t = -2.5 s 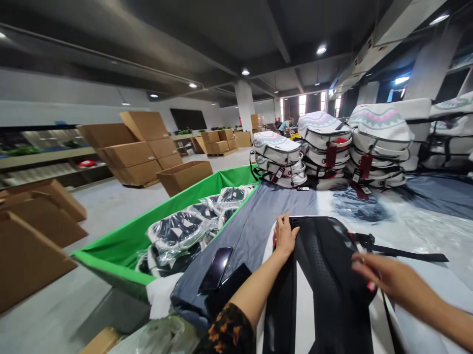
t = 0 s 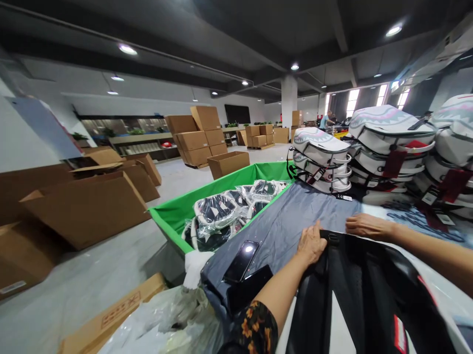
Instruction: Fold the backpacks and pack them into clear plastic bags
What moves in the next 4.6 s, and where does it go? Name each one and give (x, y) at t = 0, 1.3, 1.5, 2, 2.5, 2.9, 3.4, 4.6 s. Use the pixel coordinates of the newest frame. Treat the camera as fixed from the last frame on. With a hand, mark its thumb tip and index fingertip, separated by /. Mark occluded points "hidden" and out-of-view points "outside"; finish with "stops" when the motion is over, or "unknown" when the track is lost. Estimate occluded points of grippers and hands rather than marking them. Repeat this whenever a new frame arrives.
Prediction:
black and white backpack: (358, 310) (370, 351) (364, 327) (353, 316) (355, 321) (352, 315) outside (362, 303)
left hand: (321, 240)/(322, 223) (347, 255)/(339, 247) (381, 301)/(355, 268) (340, 271)/(336, 255) outside (351, 343)/(352, 335) outside/(352, 319) (369, 334)/(355, 285)
right hand: (349, 234)/(357, 244) (368, 263)/(364, 259) (361, 253)/(355, 250) (346, 290)/(338, 268) (351, 279)/(339, 265) outside outside (414, 255)/(415, 258)

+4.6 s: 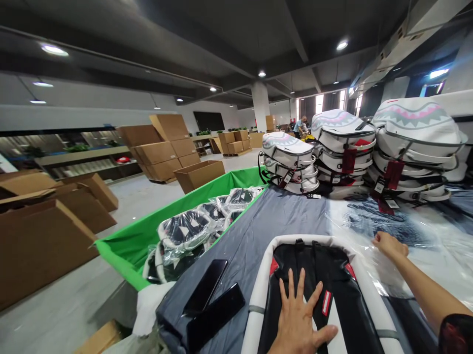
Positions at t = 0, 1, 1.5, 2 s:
black and white backpack: (318, 305) outside stops
clear plastic bag: (384, 241) (346, 276) (338, 308) (350, 331)
left hand: (333, 331)/(321, 283) (302, 284)/(306, 299) (265, 272)/(272, 262) (252, 319)/(268, 300)
right hand: (372, 241)/(373, 243) (326, 293)/(330, 298) (331, 308)/(322, 293) outside

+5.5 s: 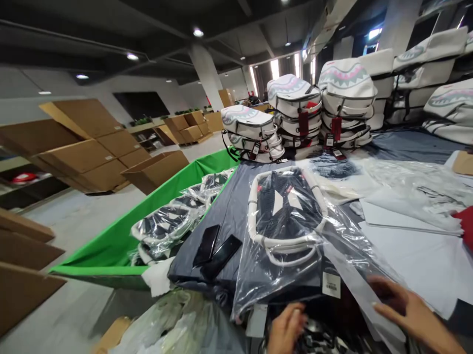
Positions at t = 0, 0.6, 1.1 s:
left hand: (294, 307)/(302, 312) (328, 273)/(323, 273) (340, 273)/(328, 275)
right hand: (373, 298)/(372, 286) (354, 281)/(347, 270) (365, 287)/(343, 284)

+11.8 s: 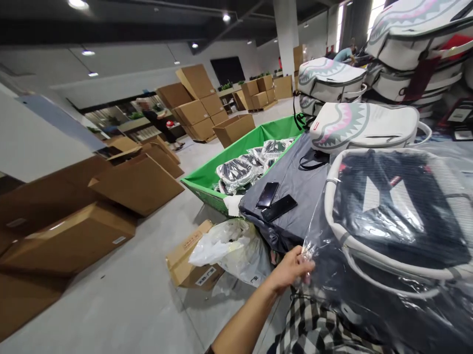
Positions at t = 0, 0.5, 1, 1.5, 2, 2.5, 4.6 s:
clear plastic bag: (392, 241) (400, 248) (403, 229) (403, 232) (403, 234) (404, 230) (399, 227)
left hand: (310, 255)/(306, 255) (296, 268)/(300, 268) (299, 237)/(301, 242) (383, 273)/(371, 252) (371, 276)/(363, 257) (365, 245)/(358, 250) (364, 246)/(357, 253)

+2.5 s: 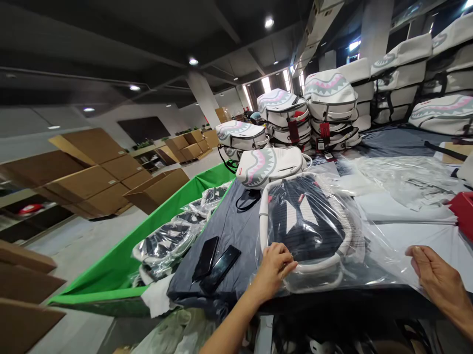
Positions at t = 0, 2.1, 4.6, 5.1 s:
clear plastic bag: (314, 234) (311, 234) (304, 234) (305, 235)
left hand: (296, 263)/(293, 271) (297, 264)/(294, 274) (273, 264)/(270, 263) (271, 261)/(271, 263)

